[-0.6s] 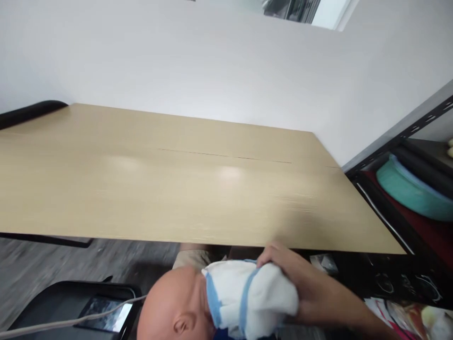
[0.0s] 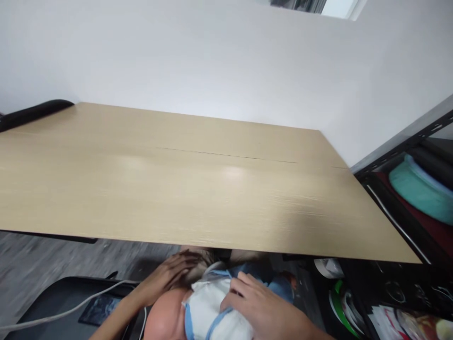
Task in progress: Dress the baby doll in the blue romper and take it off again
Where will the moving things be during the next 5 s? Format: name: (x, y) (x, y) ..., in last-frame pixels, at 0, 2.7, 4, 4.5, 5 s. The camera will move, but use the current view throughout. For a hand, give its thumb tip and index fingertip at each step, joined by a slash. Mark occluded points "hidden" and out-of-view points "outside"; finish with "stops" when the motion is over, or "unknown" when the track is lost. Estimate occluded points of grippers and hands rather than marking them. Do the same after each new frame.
baby doll in white top: (209, 310) (222, 307) (223, 332) (218, 331) (217, 322)
blue fleece romper: (265, 279) (265, 279) (263, 302) stops
left hand: (192, 272)/(197, 266) outside/(230, 316) (213, 294)/(207, 294) (201, 302)/(195, 298) (203, 293)/(199, 291)
right hand: outside/(219, 313) (266, 286)/(259, 283) (221, 266)/(224, 266) unknown

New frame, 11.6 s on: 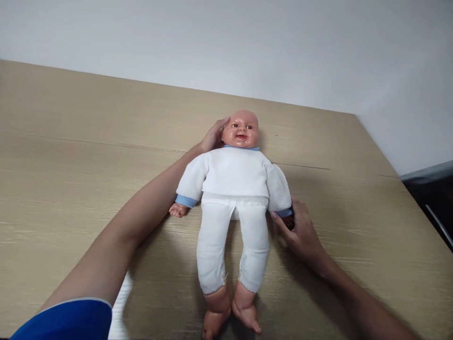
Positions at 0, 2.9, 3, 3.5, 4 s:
baby doll in white top: (235, 194) (238, 206) stops
blue fleece romper: hidden (269, 316) (270, 328) hidden outside
left hand: (229, 114)/(245, 128) (247, 305)/(246, 283) (240, 326)/(240, 308) unknown

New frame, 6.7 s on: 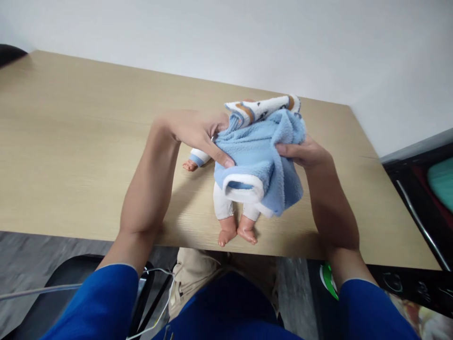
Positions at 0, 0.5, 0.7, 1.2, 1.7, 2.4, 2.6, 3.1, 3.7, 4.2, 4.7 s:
blue fleece romper: (259, 153) (264, 183) (268, 188) (248, 212) (244, 188) (237, 211) (236, 210) (235, 207) (240, 189) (248, 189) (247, 192)
left hand: (222, 179)/(211, 166) (229, 214)/(226, 188) (244, 218)/(244, 192) (241, 227)/(236, 214) (231, 182)/(230, 178) (224, 215)/(221, 204) (221, 215)/(217, 205) (219, 207)/(218, 195) (223, 192)/(224, 178) (250, 178)/(246, 161) (258, 186)/(263, 180)
right hand: (270, 151)/(256, 134) (277, 201)/(256, 178) (276, 195)/(261, 185) (246, 211)/(247, 205) (244, 188)/(247, 183) (238, 210)/(248, 214) (235, 210)/(239, 207) (235, 212)/(234, 196) (246, 193)/(244, 179) (259, 186)/(252, 168) (261, 194)/(257, 187)

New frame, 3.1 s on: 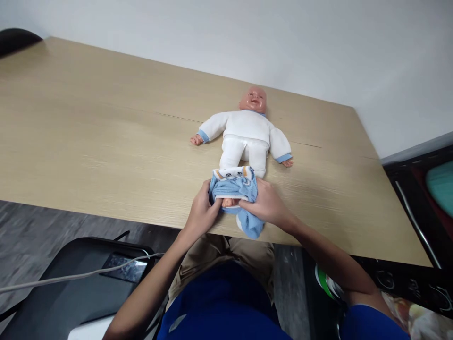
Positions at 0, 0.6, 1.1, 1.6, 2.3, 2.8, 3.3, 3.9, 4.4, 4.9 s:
blue fleece romper: (236, 195) (243, 178) (251, 179) (249, 180) (256, 178) (256, 177) (257, 175) (256, 171) (251, 191) (249, 198)
left hand: (222, 195)/(221, 183) (227, 178)/(228, 168) (254, 167)/(250, 151) (261, 174)/(265, 169) (261, 178)/(266, 175) (251, 187)/(256, 181) (249, 182)/(256, 178) (266, 171)/(259, 170) (251, 190)/(260, 185) (248, 195)/(261, 184)
right hand: (237, 199)/(236, 185) (249, 182)/(247, 170) (262, 175)/(254, 160) (263, 183)/(258, 178) (274, 166)/(262, 162) (277, 167)/(266, 168) (279, 176)/(269, 177) (274, 160)/(270, 155) (253, 204)/(254, 199) (261, 210)/(263, 201)

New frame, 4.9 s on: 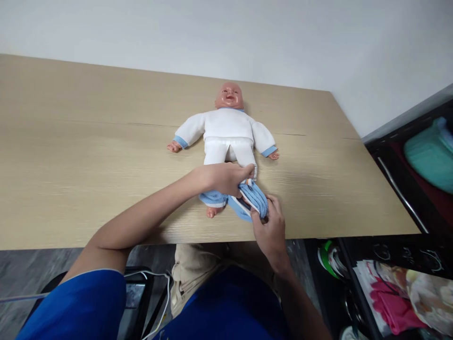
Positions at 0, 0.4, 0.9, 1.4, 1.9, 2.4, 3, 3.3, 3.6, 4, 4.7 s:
blue fleece romper: (239, 198) (243, 195) (241, 190) (240, 184) (235, 173) (232, 174) (231, 169) (232, 168) (232, 167) (231, 166) (231, 163)
left hand: (238, 196)/(250, 181) (244, 197)/(252, 178) (240, 197)/(245, 172) (241, 190)/(240, 179) (220, 164)/(220, 160) (214, 156)/(213, 155) (220, 134)/(210, 139) (217, 137)/(210, 145) (209, 148)/(206, 146) (204, 142)/(201, 146) (204, 158)/(202, 152)
right hand: (254, 208)/(255, 198) (258, 201)/(254, 198) (254, 201)/(261, 177) (257, 190)/(257, 186) (262, 165)/(264, 166) (254, 153)/(254, 158) (252, 141)/(258, 147) (250, 140)/(253, 147) (253, 154)/(253, 153) (253, 145)/(251, 145) (249, 163)/(250, 156)

